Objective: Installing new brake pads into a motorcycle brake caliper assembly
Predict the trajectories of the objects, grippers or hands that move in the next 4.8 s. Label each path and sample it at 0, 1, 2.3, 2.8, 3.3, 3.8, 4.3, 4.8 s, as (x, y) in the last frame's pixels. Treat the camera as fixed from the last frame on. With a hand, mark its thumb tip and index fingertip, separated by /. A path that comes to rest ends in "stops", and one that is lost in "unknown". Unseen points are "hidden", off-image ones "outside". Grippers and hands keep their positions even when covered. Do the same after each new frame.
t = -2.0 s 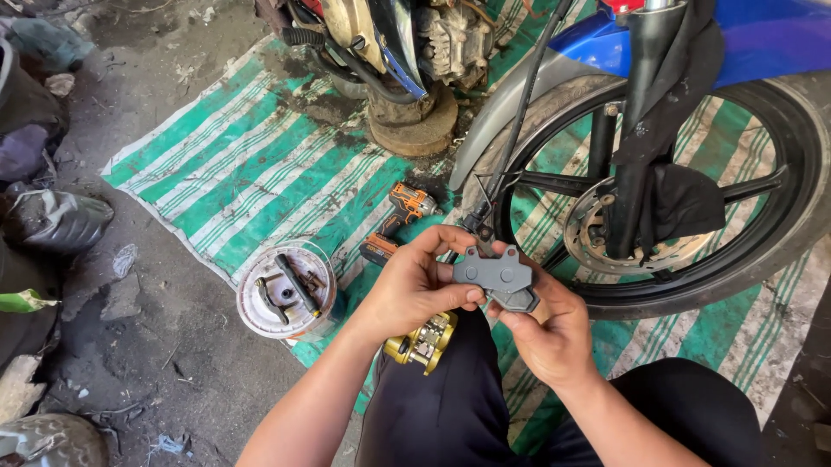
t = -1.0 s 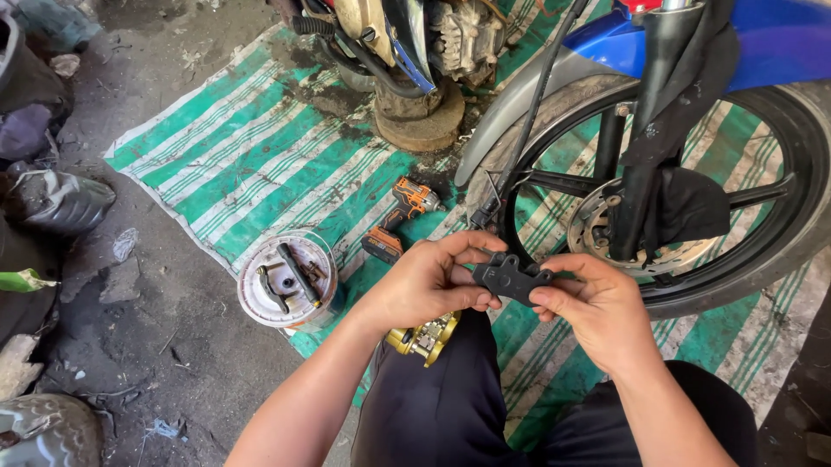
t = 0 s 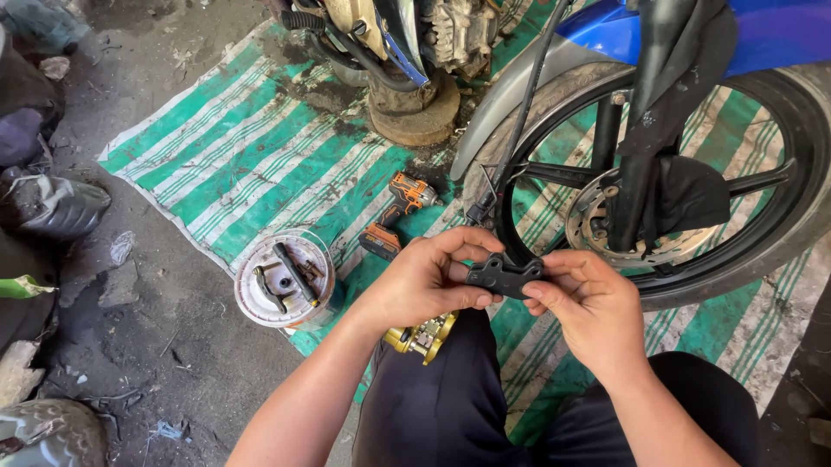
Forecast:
left hand: (489, 301)/(499, 249) (491, 301)/(498, 247) (493, 302)/(496, 246) (494, 300)/(498, 246) (494, 304)/(498, 248) (493, 296)/(502, 259) (491, 282)/(504, 258) (478, 267)/(492, 254)
right hand: (532, 287)/(544, 260) (545, 291)/(548, 268) (549, 282)/(547, 267) (551, 283)/(550, 267) (550, 284)/(549, 265) (557, 280)/(554, 263) (552, 285)/(552, 268) (529, 305)/(549, 264)

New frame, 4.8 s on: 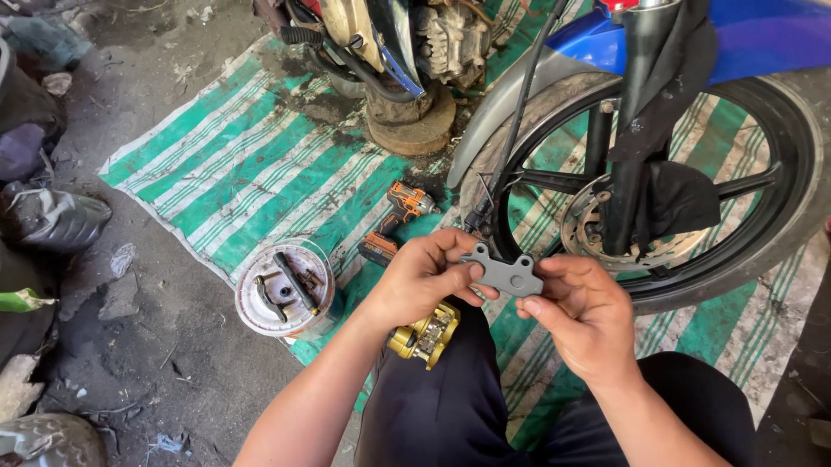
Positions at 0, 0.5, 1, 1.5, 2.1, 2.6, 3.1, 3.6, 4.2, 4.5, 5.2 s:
grey brake pad: hidden hidden hidden (496, 270) (472, 258) (480, 258) (489, 265) (483, 271) (494, 283) (491, 292) hidden
grey brake pad: (504, 272) (499, 267) (500, 272) (492, 271) (464, 259) (475, 262) (486, 270) (483, 277) (491, 293) (491, 299) (520, 282)
left hand: (473, 271)/(487, 258) (471, 263)/(484, 253) (473, 264)/(487, 255) (467, 263)/(482, 255) (454, 255)/(472, 240) (460, 256)/(471, 237) (466, 277)/(468, 253) (473, 285)/(470, 259) (472, 301)/(486, 287) (466, 306)/(486, 298) (503, 324)/(505, 265)
right hand: (524, 307)/(543, 267) (539, 300)/(550, 266) (519, 310)/(535, 270) (514, 312)/(534, 263) (475, 308)/(482, 267) (495, 306)/(530, 254) (514, 293)/(557, 245) (511, 289)/(541, 245) (504, 288)/(512, 269) (530, 303)/(502, 263) (533, 290)/(552, 264)

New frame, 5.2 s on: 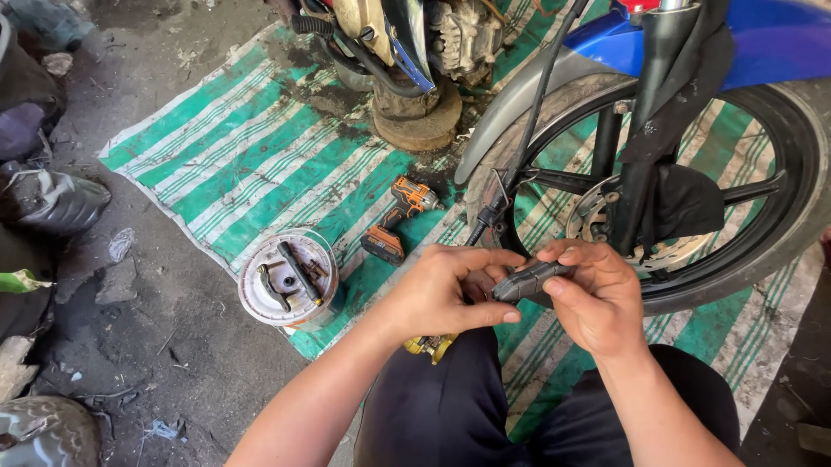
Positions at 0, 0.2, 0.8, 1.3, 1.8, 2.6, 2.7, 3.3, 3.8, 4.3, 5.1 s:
grey brake pad: (530, 280) (529, 284) (518, 294) (536, 266) (533, 267) (531, 268) (532, 268) (526, 268) (526, 270) (538, 261) (514, 266)
left hand: (514, 321)/(517, 262) (507, 320)/(512, 266) (508, 288)/(513, 299) (509, 307)/(505, 284) (505, 290)/(495, 289) (500, 288)/(497, 293) (500, 295)/(493, 292) (496, 289)/(511, 250) (493, 289)/(509, 251) (465, 287)/(507, 231) (502, 276)/(509, 257)
right hand: (543, 288)/(563, 263) (543, 293)/(565, 271) (536, 300)/(549, 285) (554, 270)/(572, 254) (556, 266)/(565, 248) (559, 269)/(567, 250) (557, 270)/(567, 251) (553, 270)/(560, 249) (550, 272)/(560, 251) (559, 267)/(572, 247) (584, 278)/(551, 237)

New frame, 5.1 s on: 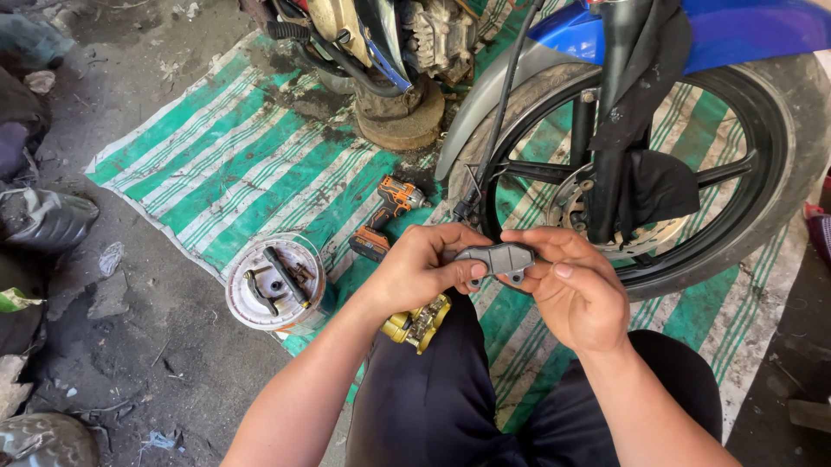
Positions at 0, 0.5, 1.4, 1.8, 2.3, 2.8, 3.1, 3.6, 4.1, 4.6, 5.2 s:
grey brake pad: (493, 259) (488, 263) (491, 261) (490, 262) (488, 267) (490, 269) (489, 268) (493, 267) (497, 268) (503, 265) (517, 262)
left hand: (482, 269)/(489, 251) (474, 272)/(483, 253) (478, 273)/(484, 256) (476, 273)/(484, 257) (480, 278)/(486, 260) (481, 278)/(486, 262) (480, 278)/(485, 261) (482, 276)/(490, 257) (482, 284)/(489, 265) (484, 283)/(486, 265) (488, 290)/(490, 234)
right hand: (559, 268)/(527, 229) (549, 290)/(519, 244) (538, 266)/(515, 236) (534, 264)/(513, 239) (522, 267)/(518, 248) (529, 261)/(519, 248) (526, 265)/(520, 249) (518, 269)/(521, 249) (501, 283)/(503, 261) (511, 278)/(513, 257) (525, 273)/(527, 252)

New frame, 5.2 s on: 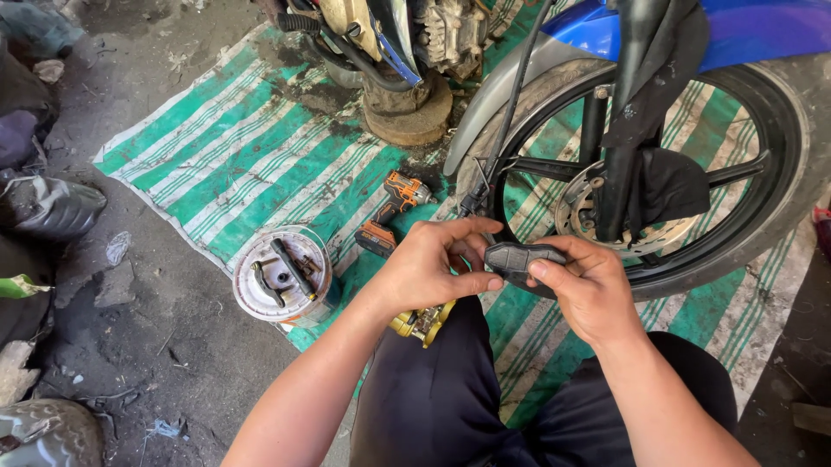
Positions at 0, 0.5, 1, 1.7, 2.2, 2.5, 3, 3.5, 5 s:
grey brake pad: (525, 258) (514, 263) (514, 262) (513, 258) (507, 259) (509, 260) (521, 256) (494, 274) (498, 267)
left hand: (496, 286)/(499, 230) (496, 272)/(502, 254) (494, 269)/(498, 252) (490, 264)/(496, 249) (487, 261)/(492, 251) (490, 265)/(494, 252) (459, 267)/(501, 226) (499, 290)/(516, 255) (485, 282)/(506, 229)
right hand: (533, 269)/(535, 249) (516, 277)/(520, 259) (514, 275)/(519, 260) (516, 276)/(519, 259) (549, 254)/(516, 242) (524, 264)/(518, 242) (542, 253)/(529, 239) (519, 258)/(504, 260) (509, 265)/(490, 273)

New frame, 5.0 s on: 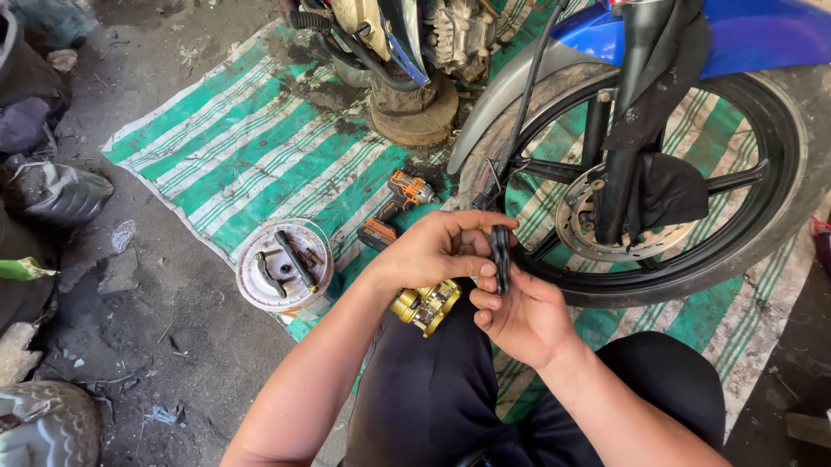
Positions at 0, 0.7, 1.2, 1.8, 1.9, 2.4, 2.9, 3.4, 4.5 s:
grey brake pad: (497, 258) (500, 254) (492, 249) (493, 241) (493, 242) (490, 259) (481, 262) (477, 255) (478, 249)
grey brake pad: (504, 258) (507, 254) (499, 248) (502, 240) (501, 241) (533, 263) (524, 271) (517, 271) (542, 280)
left hand: (491, 271)/(513, 221) (500, 269)/(519, 223) (487, 261)/(504, 225) (497, 266)/(502, 221) (497, 263)/(506, 215) (487, 267)/(498, 243) (488, 275)/(502, 250) (488, 274)/(499, 250) (482, 246)/(488, 215)
right hand: (514, 258)/(495, 265) (518, 254)/(501, 263) (515, 261)/(503, 251) (492, 281)/(502, 244) (493, 282)/(501, 245) (531, 281)/(520, 272) (527, 287)/(530, 276) (515, 290)/(513, 283) (540, 288)/(534, 260)

